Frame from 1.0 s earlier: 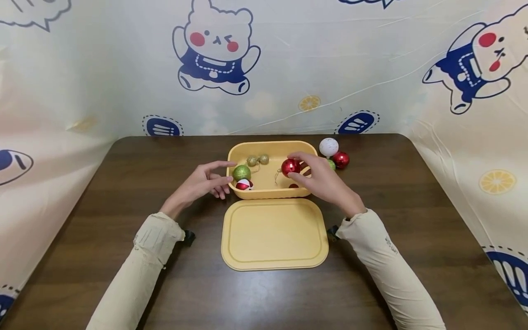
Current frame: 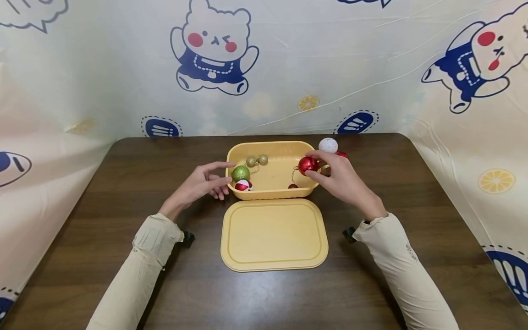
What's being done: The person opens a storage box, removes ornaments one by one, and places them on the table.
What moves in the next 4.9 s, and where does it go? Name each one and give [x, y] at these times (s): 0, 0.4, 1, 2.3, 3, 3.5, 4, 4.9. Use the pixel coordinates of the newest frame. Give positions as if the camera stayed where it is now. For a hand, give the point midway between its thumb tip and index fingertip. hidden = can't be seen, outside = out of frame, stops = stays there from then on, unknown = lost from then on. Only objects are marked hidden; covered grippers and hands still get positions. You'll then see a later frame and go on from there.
large shiny red ball ornament: [308, 166] [316, 162] [330, 158] [341, 159] [340, 167] [337, 167] [335, 166] hidden
right hand: [299, 166] [307, 162] [322, 157] [335, 158] [334, 166] [335, 165] [330, 160] [291, 163]

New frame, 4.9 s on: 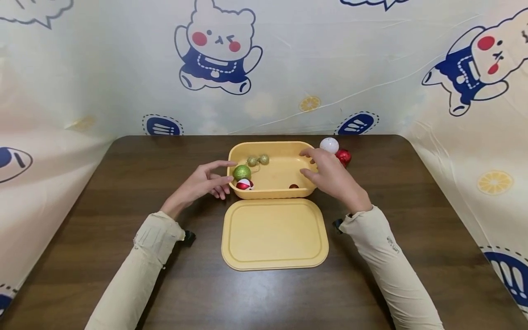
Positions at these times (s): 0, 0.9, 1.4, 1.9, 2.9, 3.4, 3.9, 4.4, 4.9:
small dark red ball ornament: [294, 187] hidden hidden hidden [289, 180] [290, 168] [299, 165] [307, 169] [324, 166]
right hand: [293, 163] [274, 183] [272, 185] [272, 186] [275, 176] [280, 168] [288, 166] [297, 169] [315, 166]

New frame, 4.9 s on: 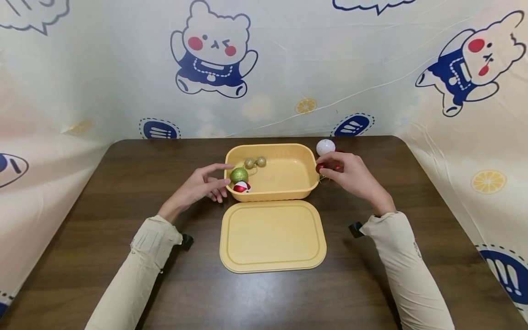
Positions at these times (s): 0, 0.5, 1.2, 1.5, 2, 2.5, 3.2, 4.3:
small dark red ball ornament: [320, 168] [338, 163] [353, 160] [352, 162] [352, 167] [349, 170] [349, 172] [353, 178]
right hand: [311, 168] [328, 161] [346, 158] [346, 160] [343, 165] [341, 168] [343, 166] [287, 163]

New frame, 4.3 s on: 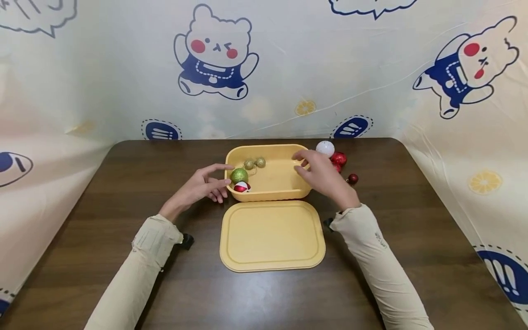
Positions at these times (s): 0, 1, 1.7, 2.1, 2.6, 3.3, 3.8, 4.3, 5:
red and white ball ornament: [241, 187] [241, 187] [239, 187] [243, 187] [246, 185] [252, 177] [270, 172] [293, 174] [332, 171]
right hand: [287, 163] [240, 179] [233, 187] [237, 188] [238, 185] [245, 174] [260, 174] [284, 177] [322, 170]

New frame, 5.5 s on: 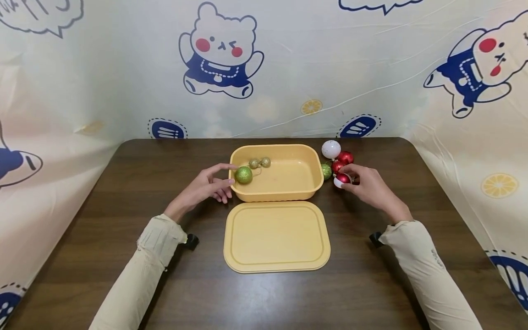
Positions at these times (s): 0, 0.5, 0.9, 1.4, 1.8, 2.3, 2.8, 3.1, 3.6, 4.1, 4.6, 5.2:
green glitter ball ornament: [243, 175] [243, 175] [243, 175] [243, 175] [243, 175] [243, 175] [243, 175] [243, 175] [243, 175] [243, 186] [248, 184] [253, 176]
right hand: [333, 179] [335, 180] [345, 175] [350, 177] [343, 169] [303, 166] [263, 168] [247, 171] [236, 175] [237, 185] [240, 180] [241, 172]

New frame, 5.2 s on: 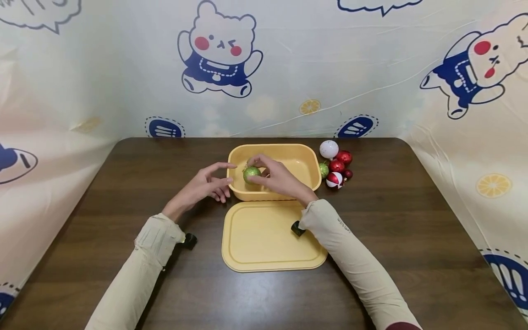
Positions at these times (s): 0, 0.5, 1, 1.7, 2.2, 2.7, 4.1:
green glitter ball ornament: [252, 175] [254, 166] [269, 169] [294, 174] [322, 171] [351, 179] [352, 186]
right hand: [240, 172] [244, 165] [259, 168] [287, 176] [317, 172] [344, 177] [347, 183]

